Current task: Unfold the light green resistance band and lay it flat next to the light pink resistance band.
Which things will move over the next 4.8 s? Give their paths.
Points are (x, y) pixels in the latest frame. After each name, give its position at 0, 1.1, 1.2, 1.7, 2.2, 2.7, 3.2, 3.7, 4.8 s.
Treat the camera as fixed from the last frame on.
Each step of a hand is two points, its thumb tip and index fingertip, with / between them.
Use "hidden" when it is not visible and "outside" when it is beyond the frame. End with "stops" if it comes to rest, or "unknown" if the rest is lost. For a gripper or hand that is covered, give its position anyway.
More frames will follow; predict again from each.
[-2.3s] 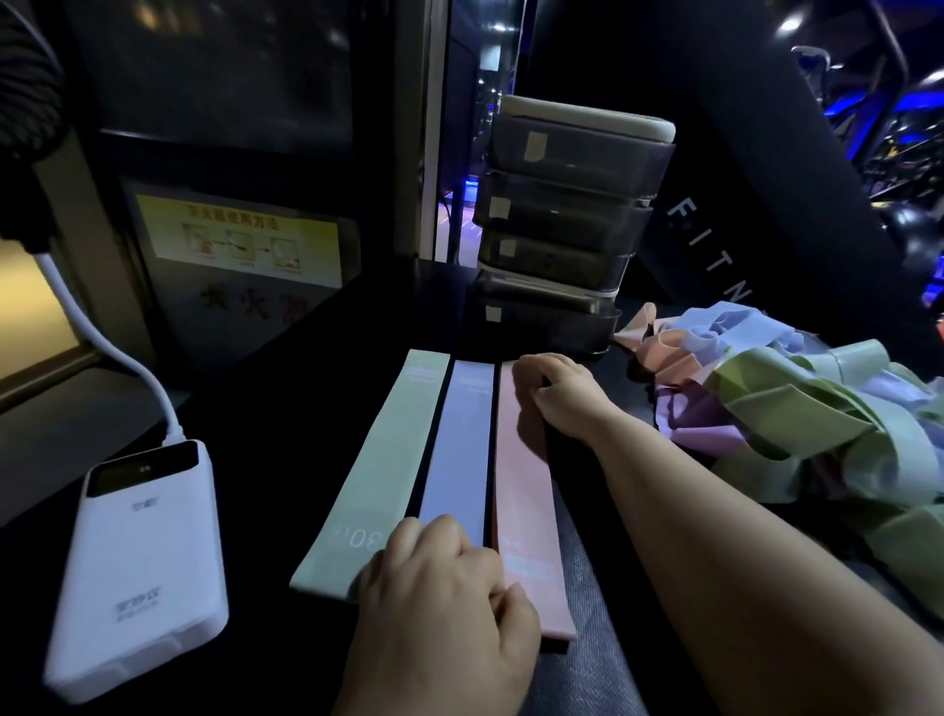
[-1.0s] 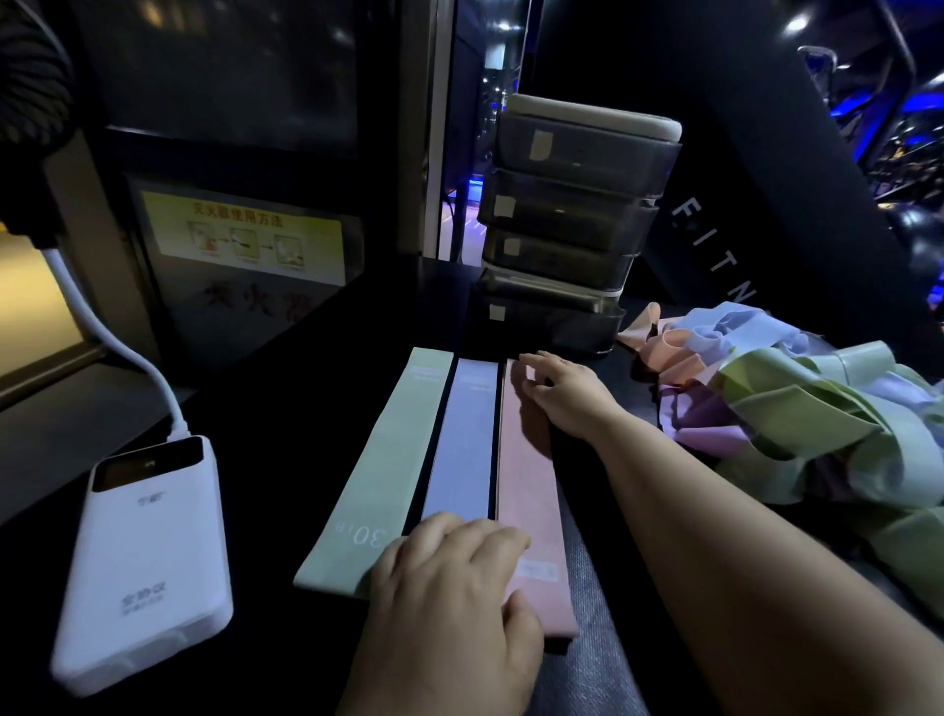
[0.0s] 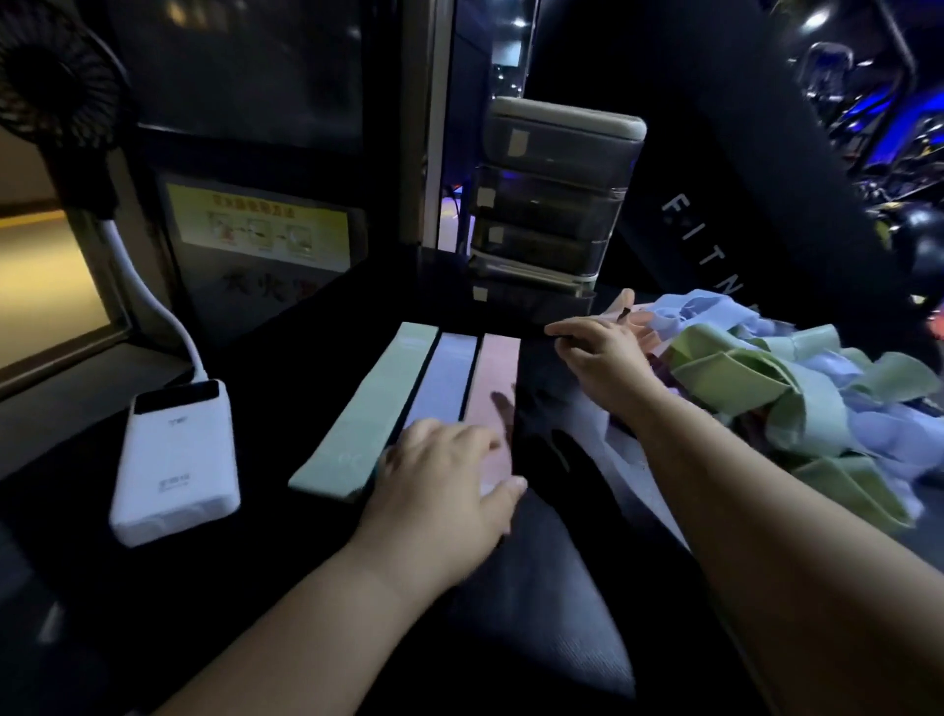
light green resistance band: (726, 372) (732, 379) (739, 381) (741, 377) (754, 373) (772, 369) (748, 387) (700, 415) (622, 470)
left hand: (528, 460)/(506, 423) (725, 342)/(704, 353) (747, 335)/(721, 345) (736, 333)/(731, 333) (801, 325)/(798, 323) (735, 336)/(734, 356) (698, 328)/(724, 331) (676, 339)/(691, 358) (629, 395)/(592, 372)
right hand: (558, 341)/(543, 330) (796, 360)/(805, 356) (807, 357)/(808, 357) (812, 357)/(819, 354) (769, 376)/(794, 329) (858, 332)/(843, 355) (848, 339)/(811, 358) (781, 363)/(769, 350) (700, 432)/(708, 435)

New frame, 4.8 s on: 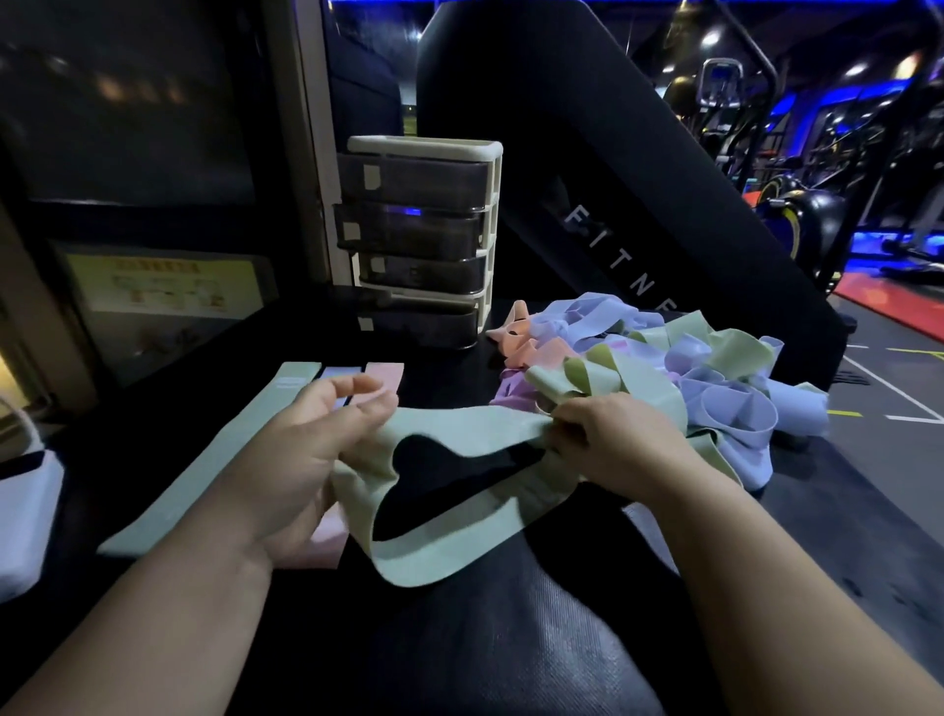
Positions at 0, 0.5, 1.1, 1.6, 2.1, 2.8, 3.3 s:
light green resistance band: (457, 480) (478, 470) (473, 473) (471, 476) (494, 477) (453, 438) (359, 444)
left hand: (411, 405)/(397, 387) (441, 469)/(402, 414) (438, 421)/(430, 426) (423, 415)/(422, 408) (424, 486)/(443, 434) (345, 426)/(331, 409) (231, 475)/(237, 457)
right hand: (542, 430)/(556, 432) (559, 369)/(539, 397) (539, 480)/(522, 400) (547, 413)/(546, 404) (564, 384)/(565, 379) (584, 369)/(579, 368) (497, 377)/(499, 332)

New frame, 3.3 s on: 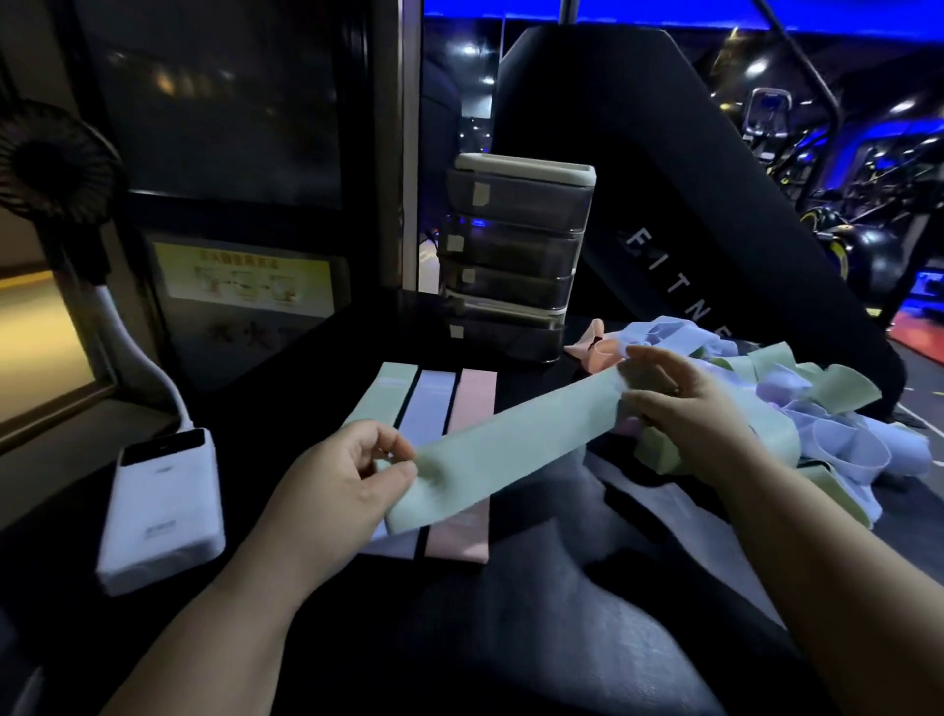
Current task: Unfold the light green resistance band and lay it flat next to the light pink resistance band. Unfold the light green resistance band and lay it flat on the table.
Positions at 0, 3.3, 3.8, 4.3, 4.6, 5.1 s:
light green resistance band: (504, 447) hidden hidden (355, 445) stops

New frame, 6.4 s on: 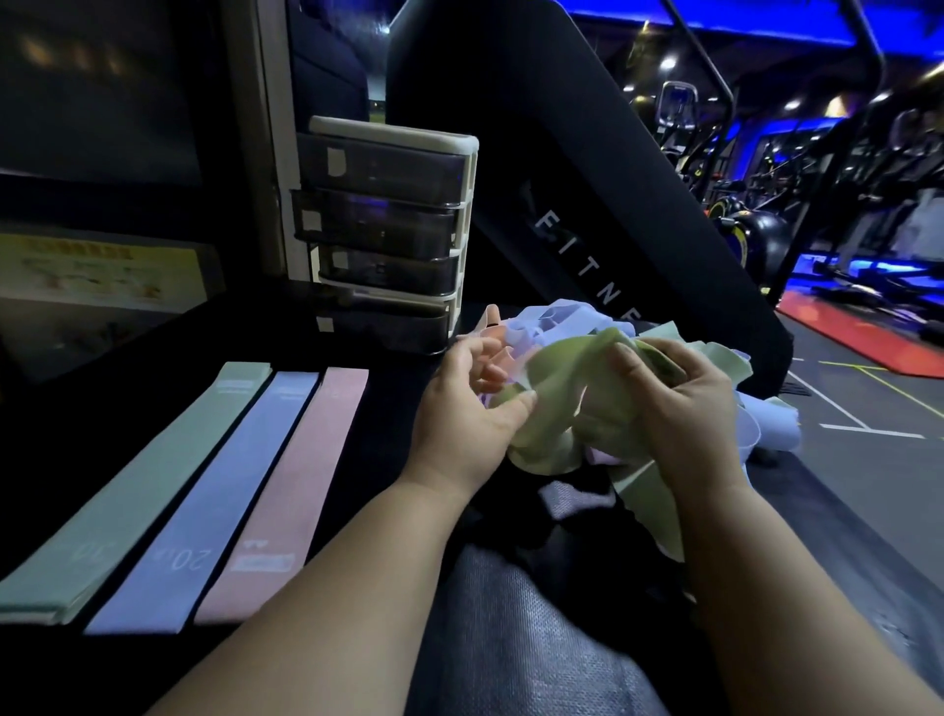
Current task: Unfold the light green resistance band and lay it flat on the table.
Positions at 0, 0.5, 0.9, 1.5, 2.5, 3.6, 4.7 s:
light green resistance band: (583, 396) (569, 419) (566, 425) (544, 450) (573, 436) (591, 426) (566, 397)
left hand: (532, 394)/(506, 352) (518, 416)/(505, 385) (522, 378)/(518, 369) (529, 372)/(532, 365) (559, 406)/(544, 391) (574, 422)/(566, 410) (559, 398)/(522, 380)
right hand: (611, 347)/(616, 350) (598, 364)/(603, 362) (584, 378)/(588, 377) (540, 413)/(537, 408) (615, 344)/(602, 368) (652, 357)/(692, 335) (588, 364)/(612, 381)

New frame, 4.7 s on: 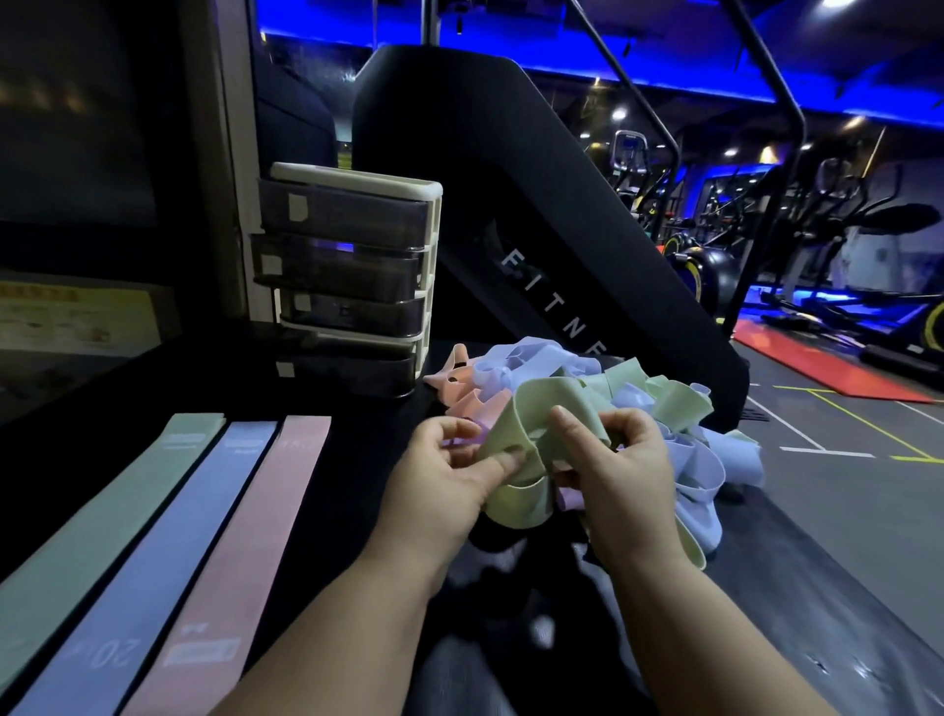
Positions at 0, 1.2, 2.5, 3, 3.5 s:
light green resistance band: (534, 443) (535, 421) (540, 420) (524, 428) (465, 392)
left hand: (526, 447)/(489, 429) (480, 438)/(474, 428) (490, 459)/(480, 380) (441, 384)/(448, 374) (358, 357)/(357, 348)
right hand: (554, 410)/(579, 427) (554, 411)/(577, 423) (570, 400)/(582, 415) (622, 403)/(597, 384) (571, 422)/(572, 421)

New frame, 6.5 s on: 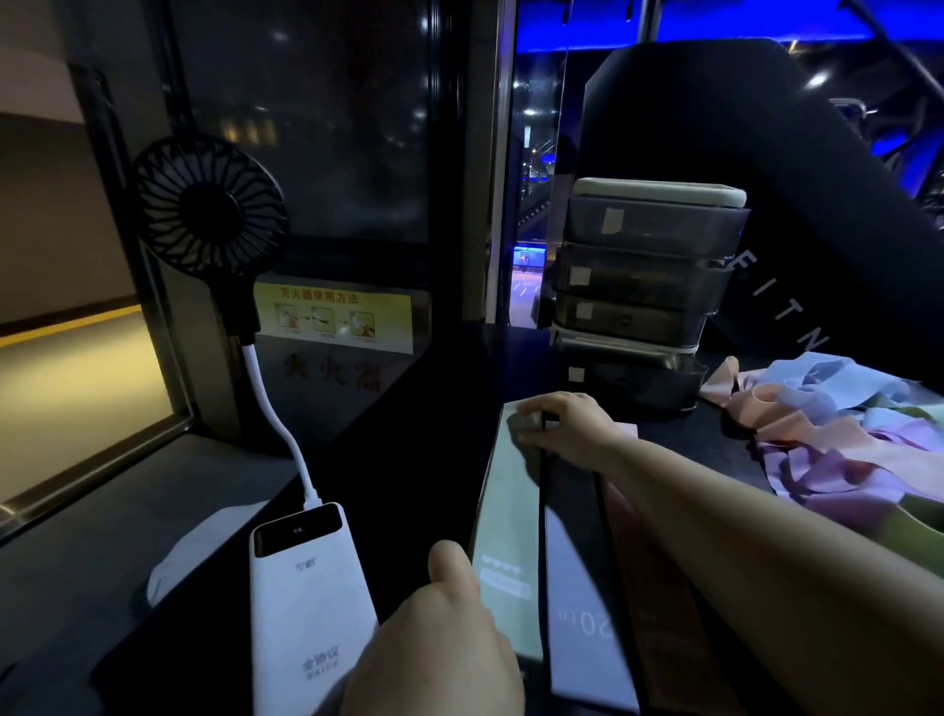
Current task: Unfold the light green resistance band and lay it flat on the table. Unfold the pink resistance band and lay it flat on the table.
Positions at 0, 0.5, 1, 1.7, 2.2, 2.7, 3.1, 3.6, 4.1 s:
pink resistance band: (841, 438) (841, 438) (841, 438) (841, 438) (841, 438) (841, 438) (841, 438) (867, 457) (905, 477)

